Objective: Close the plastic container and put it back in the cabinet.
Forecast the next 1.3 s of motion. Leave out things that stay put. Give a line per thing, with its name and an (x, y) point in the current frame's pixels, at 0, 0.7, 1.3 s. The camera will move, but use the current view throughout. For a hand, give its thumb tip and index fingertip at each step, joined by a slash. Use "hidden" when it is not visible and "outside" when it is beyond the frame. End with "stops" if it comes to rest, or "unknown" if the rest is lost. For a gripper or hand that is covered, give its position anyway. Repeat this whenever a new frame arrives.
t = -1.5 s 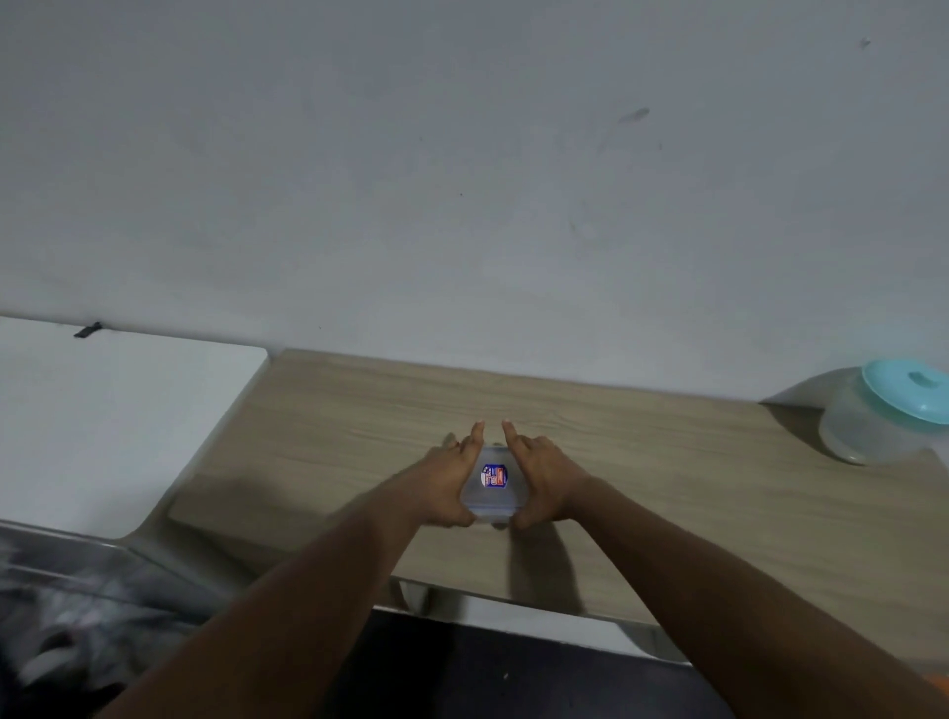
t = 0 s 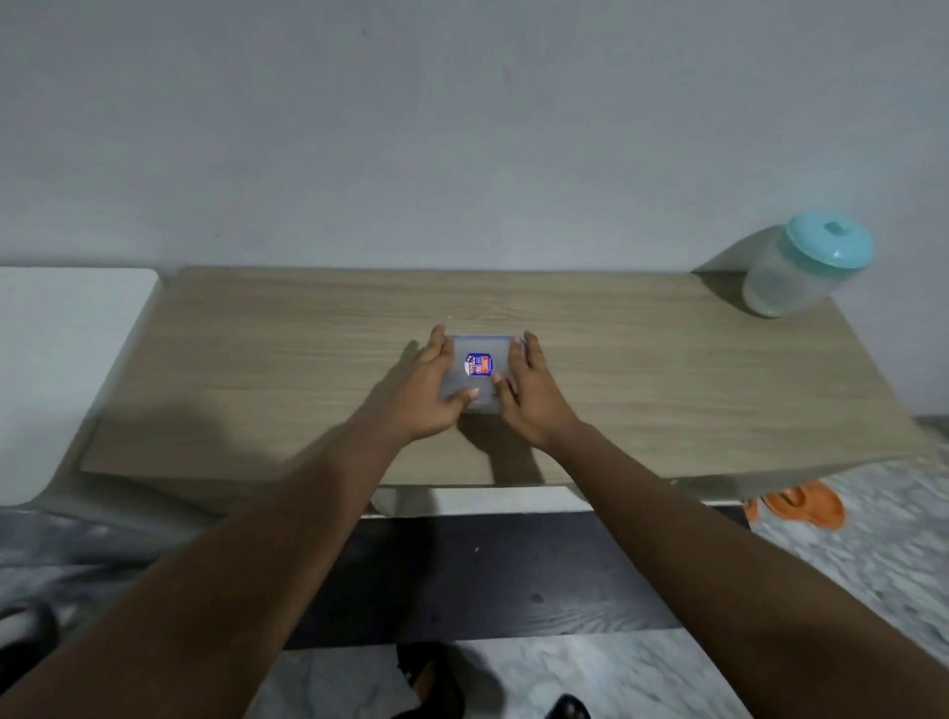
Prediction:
small clear plastic container with colorful label: (479, 371) (619, 497) (541, 497)
left hand: (476, 392)/(448, 340) (639, 538)/(567, 455) (548, 527)/(530, 497)
right hand: (498, 374)/(519, 341) (645, 504)/(650, 450) (561, 503)/(561, 487)

